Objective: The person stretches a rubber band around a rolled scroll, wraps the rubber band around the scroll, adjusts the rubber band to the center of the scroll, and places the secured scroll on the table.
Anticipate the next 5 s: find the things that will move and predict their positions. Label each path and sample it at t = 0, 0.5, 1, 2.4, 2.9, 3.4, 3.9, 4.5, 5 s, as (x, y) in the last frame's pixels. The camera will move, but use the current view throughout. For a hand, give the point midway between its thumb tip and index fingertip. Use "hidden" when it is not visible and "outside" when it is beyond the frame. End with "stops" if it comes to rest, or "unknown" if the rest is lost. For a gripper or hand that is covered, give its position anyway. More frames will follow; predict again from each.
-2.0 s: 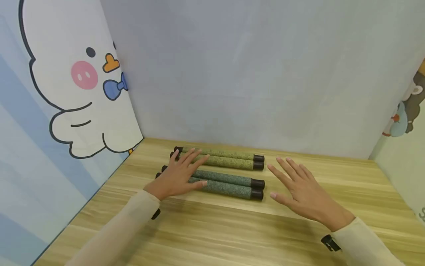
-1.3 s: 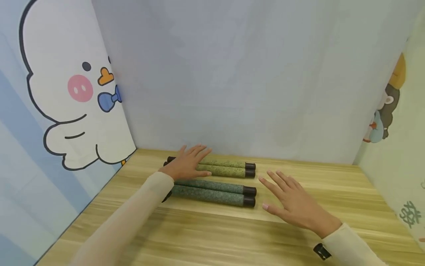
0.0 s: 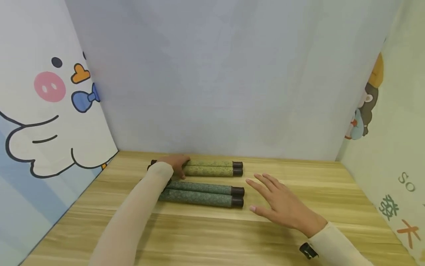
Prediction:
yellow-green patterned scroll: (197, 168) (191, 155) (203, 172) (223, 206) (205, 196) (197, 192) (197, 192) (199, 192) (199, 195)
white rubber band: hidden hidden hidden (276, 184) (274, 184) (273, 184) (272, 184) (276, 172) (277, 163)
left hand: (188, 167) (183, 156) (191, 169) (202, 201) (183, 194) (176, 190) (177, 190) stops
right hand: (244, 188) (243, 185) (238, 179) (237, 202) (254, 188) (264, 183) (269, 182) (269, 166) (270, 154)

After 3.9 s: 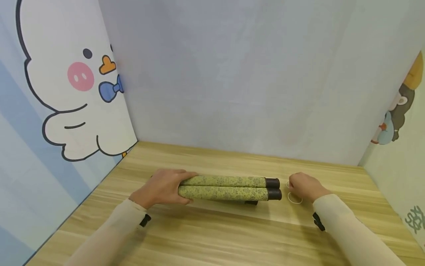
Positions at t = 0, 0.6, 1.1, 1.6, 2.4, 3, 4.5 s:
yellow-green patterned scroll: (214, 188) (216, 188) (216, 191) (212, 186) (217, 191) (220, 189) (226, 184)
white rubber band: (290, 185) (296, 174) (298, 165) (276, 185) (268, 191) (269, 189) (280, 185)
left hand: (194, 184) (197, 185) (196, 186) (192, 184) (193, 186) (195, 185) (207, 181)
right hand: (286, 183) (287, 167) (291, 156) (268, 181) (258, 186) (258, 181) (266, 164)

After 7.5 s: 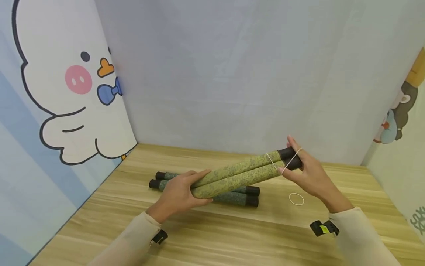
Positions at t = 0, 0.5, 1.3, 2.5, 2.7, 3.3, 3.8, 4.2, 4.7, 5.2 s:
yellow-green patterned scroll: (232, 177) (228, 195) (232, 197) (234, 197) (237, 201) (238, 195) (241, 192) (252, 194) (253, 197) (249, 197)
white rubber band: (282, 163) (278, 196) (279, 199) (282, 202) (286, 214) (284, 200) (281, 197) (280, 198) (279, 199) (278, 201)
left hand: (210, 182) (203, 189) (204, 191) (209, 191) (212, 194) (213, 192) (215, 189) (226, 189) (228, 193) (224, 193)
right hand: (276, 151) (265, 189) (269, 173) (274, 203) (268, 204) (272, 198) (268, 192) (262, 192) (270, 199) (272, 197)

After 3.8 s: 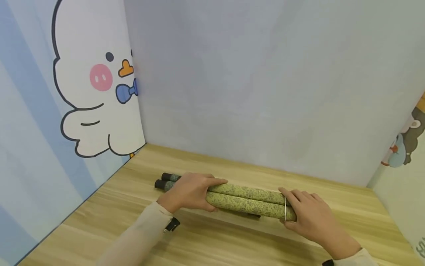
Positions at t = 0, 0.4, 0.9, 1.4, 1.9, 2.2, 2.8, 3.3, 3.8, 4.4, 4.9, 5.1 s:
yellow-green patterned scroll: (246, 199) (256, 202) (257, 206) (253, 205) (261, 209) (257, 207) (256, 206) (259, 209) (263, 213) (263, 209) (258, 205) (262, 207)
white rubber band: (286, 208) (284, 209) (283, 210) (282, 211) (281, 210) (281, 209) (273, 208) (270, 217) (270, 214) (268, 211) (260, 206) (262, 208)
left hand: (220, 194) (231, 194) (232, 199) (229, 199) (236, 202) (234, 201) (232, 199) (236, 202) (241, 206) (241, 203) stops
right hand: (272, 201) (267, 201) (274, 209) (277, 207) (263, 207) (273, 208) (271, 206) (255, 204) (256, 210) (261, 208) stops

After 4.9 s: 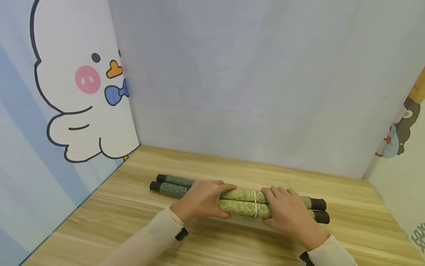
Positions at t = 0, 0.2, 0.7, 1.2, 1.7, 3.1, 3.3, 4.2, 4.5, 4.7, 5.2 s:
yellow-green patterned scroll: (254, 203) (258, 205) (258, 205) (263, 204) (245, 206) (224, 186) (220, 174) (212, 170) stops
white rubber band: (256, 204) (258, 206) (253, 205) (254, 211) (235, 204) hidden hidden hidden hidden hidden (207, 172)
left hand: (231, 199) (233, 200) (231, 201) (234, 199) (227, 200) (238, 186) (233, 175) (220, 176) (221, 175) (223, 176) (223, 166)
right hand: (256, 203) (255, 205) (246, 201) (244, 200) (272, 206) (260, 193) (271, 195) (270, 196) (270, 194) (271, 195) (273, 198)

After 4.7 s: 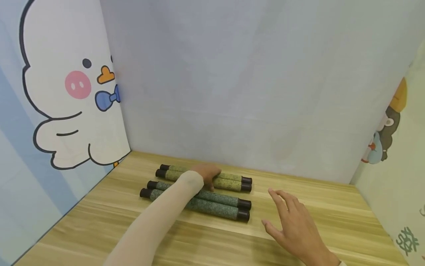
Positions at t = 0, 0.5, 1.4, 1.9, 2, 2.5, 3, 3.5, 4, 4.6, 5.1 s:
teal patterned scroll: (196, 201) (196, 201) (195, 202) (194, 202) (194, 202) (204, 207) (223, 219) (228, 217) (208, 207) (198, 200) (200, 203)
white rubber band: hidden hidden (286, 217) (286, 217) (286, 217) (286, 217) hidden hidden hidden (281, 212) (279, 210)
left hand: (214, 181) (215, 172) (187, 194) (187, 195) (187, 194) (196, 199) (213, 209) (209, 207) (193, 200) (186, 196) (186, 199)
right hand: (261, 200) (263, 204) (257, 215) (253, 218) (251, 217) (235, 211) (235, 213) (239, 212) (259, 203) (278, 211) (272, 202)

